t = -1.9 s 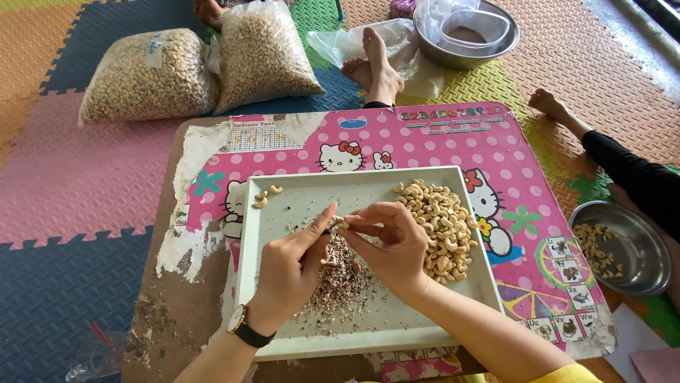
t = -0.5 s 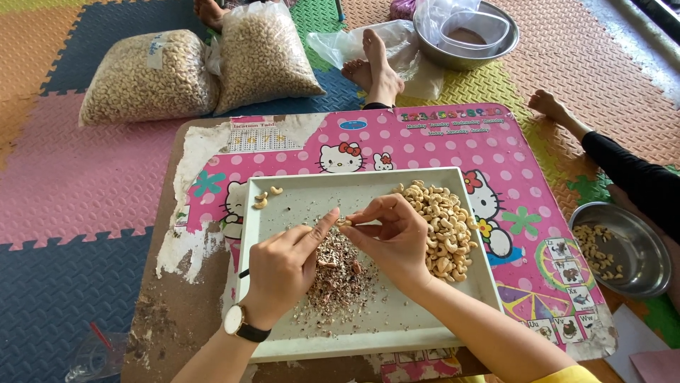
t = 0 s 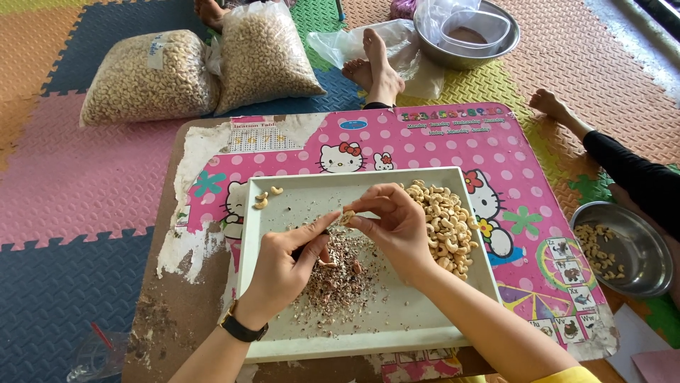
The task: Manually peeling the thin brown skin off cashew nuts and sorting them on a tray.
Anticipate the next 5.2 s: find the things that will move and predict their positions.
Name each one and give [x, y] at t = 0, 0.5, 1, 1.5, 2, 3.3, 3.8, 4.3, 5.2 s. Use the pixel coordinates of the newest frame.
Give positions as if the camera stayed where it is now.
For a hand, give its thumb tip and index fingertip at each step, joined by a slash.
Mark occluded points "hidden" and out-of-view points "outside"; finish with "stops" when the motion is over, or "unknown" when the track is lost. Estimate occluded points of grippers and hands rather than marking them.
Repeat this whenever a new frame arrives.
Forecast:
small black-handled peeling knife: [300, 248] [295, 250] [292, 250] [294, 249] [294, 251] [301, 250] [295, 256] [285, 257] [280, 254]
cashew nut: [346, 217] [347, 220] [348, 220] [349, 225] [349, 220] [348, 212] [340, 229] [337, 233] [339, 235]
left hand: [326, 245]/[339, 214] [325, 246]/[339, 207] [325, 239]/[338, 206] [323, 244]/[348, 213] [326, 249]/[340, 206] [326, 241]/[337, 205] [323, 245]/[341, 209] [319, 254]/[338, 210] [312, 239]/[334, 210]
right hand: [353, 224]/[365, 200] [356, 223]/[361, 197] [354, 225]/[356, 197] [357, 226]/[351, 204] [356, 225]/[355, 201] [354, 219]/[352, 201] [349, 233]/[339, 219] [346, 245]/[335, 221] [344, 242]/[334, 227]

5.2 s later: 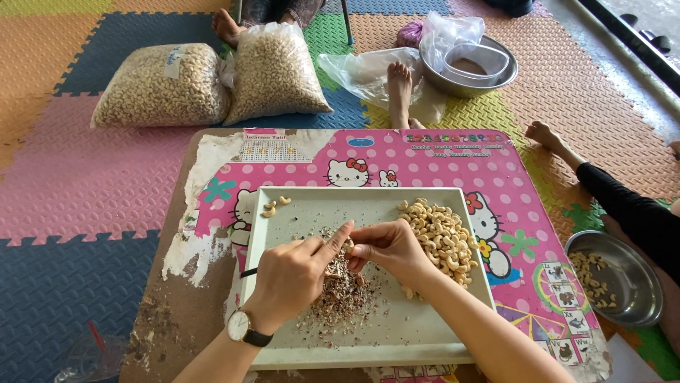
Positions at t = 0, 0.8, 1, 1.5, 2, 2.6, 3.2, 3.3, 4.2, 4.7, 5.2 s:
right hand: [354, 253]/[344, 237] [352, 249]/[342, 236] [351, 245]/[342, 233] [352, 245]/[343, 229] [360, 236]/[344, 223] [357, 244]/[343, 235] [358, 242]/[345, 231] [360, 240]/[345, 227] [362, 243]/[352, 231] [361, 239]/[348, 234] [361, 241]/[349, 236]

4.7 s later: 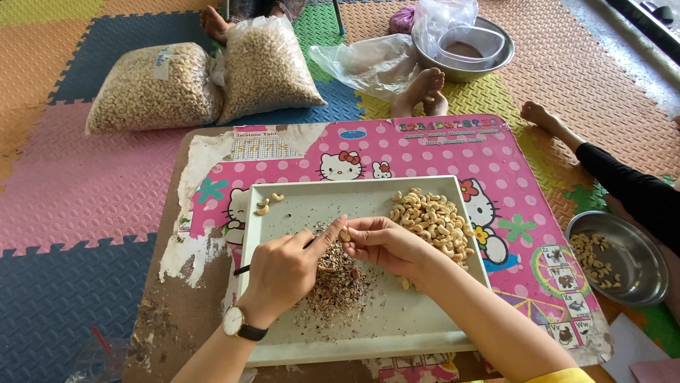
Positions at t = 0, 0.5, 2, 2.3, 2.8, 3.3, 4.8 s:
right hand: [354, 233]/[340, 229] [354, 236]/[341, 231] [344, 246]/[340, 236] [343, 247]/[345, 240] stops

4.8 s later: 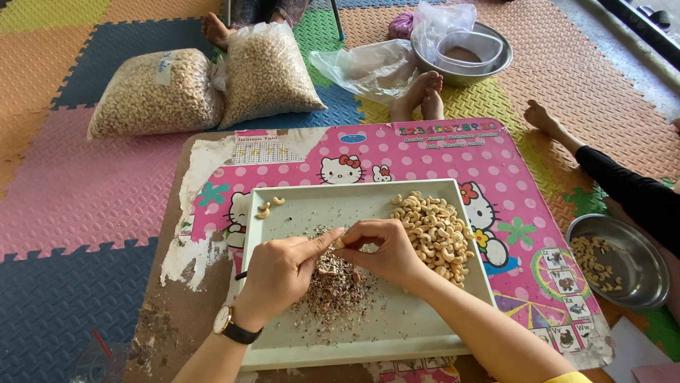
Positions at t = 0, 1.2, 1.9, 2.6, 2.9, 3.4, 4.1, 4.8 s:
small black-handled peeling knife: [285, 260] [222, 236] [289, 256] [292, 268] [287, 263] stops
cashew nut: [263, 214] [255, 214] [332, 239] [341, 243] [340, 239] [339, 239] [339, 236] [346, 239]
left hand: [316, 253]/[343, 228] [255, 217]/[256, 211] [317, 253]/[324, 239] [325, 257]/[343, 222] [322, 255]/[340, 218] [311, 251]/[338, 216] [321, 251]/[339, 215] [314, 251]/[341, 220]
right hand: [342, 255]/[343, 248] [412, 242]/[422, 239] [342, 242]/[329, 240] [347, 246]/[347, 241] [349, 237]/[344, 239] stops

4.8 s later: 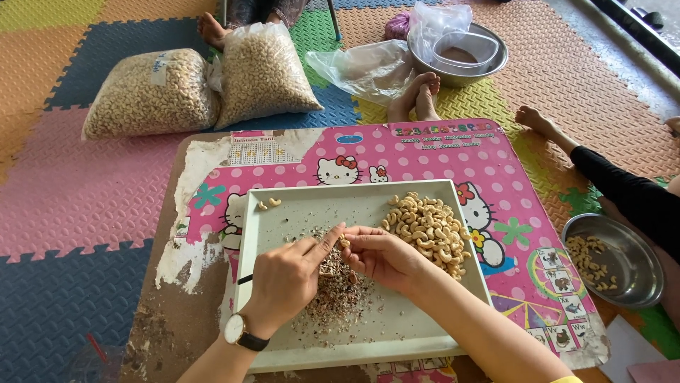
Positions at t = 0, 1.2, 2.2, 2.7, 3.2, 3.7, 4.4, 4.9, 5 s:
small black-handled peeling knife: [289, 263] [285, 263] [287, 251] [255, 254] [232, 232] [277, 254] [289, 259] [290, 265] [295, 263]
cashew nut: [344, 240] [338, 241] [341, 247] [347, 235] [414, 228] hidden hidden hidden hidden
cashew nut: [261, 205] [261, 205] [261, 205] [261, 205] [261, 205] [311, 235] [337, 229] stops
left hand: [312, 252]/[340, 221] [313, 252]/[338, 222] [313, 243]/[323, 208] [294, 238]/[293, 240] [263, 214]/[267, 204] [319, 243]/[317, 246] [315, 244]/[326, 216] [316, 251]/[334, 215] [322, 248]/[330, 210]
right hand: [352, 240]/[343, 236] [347, 246]/[337, 236] [347, 241]/[334, 231] [353, 235]/[347, 234] [417, 236]/[413, 228] [324, 250]/[315, 230] [347, 234]/[336, 227] [343, 242]/[335, 229] [346, 239]/[338, 231]

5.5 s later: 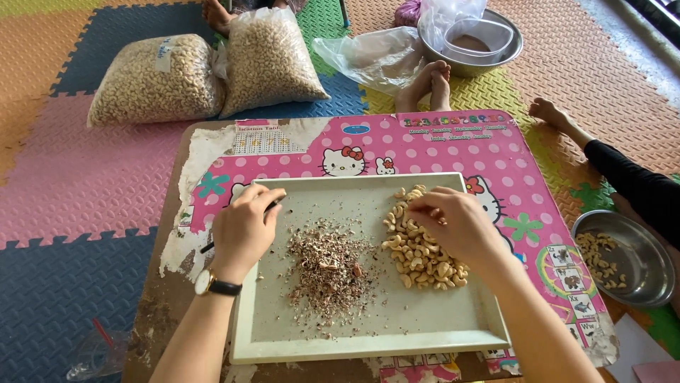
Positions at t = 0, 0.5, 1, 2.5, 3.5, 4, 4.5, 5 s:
small black-handled peeling knife: [242, 226] [245, 222] [271, 232] [296, 259] [295, 260] [300, 262] [284, 256] [240, 223]
cashew nut: [410, 210] [435, 232] [417, 247] [347, 234] [346, 237] [344, 239] [357, 230] [420, 224]
left hand: [281, 207]/[284, 195] [276, 201]/[276, 194] [310, 207]/[312, 201] [323, 254]/[346, 219] [329, 252]/[348, 222] [326, 255]/[348, 227] [319, 251]/[325, 235] [277, 205]/[277, 192]
right hand: [411, 213]/[408, 206] [437, 232]/[428, 228] [422, 249]/[411, 237] [350, 250]/[357, 222] [348, 250]/[353, 225] [348, 255]/[356, 223] [364, 246]/[363, 222] [427, 235]/[420, 225]

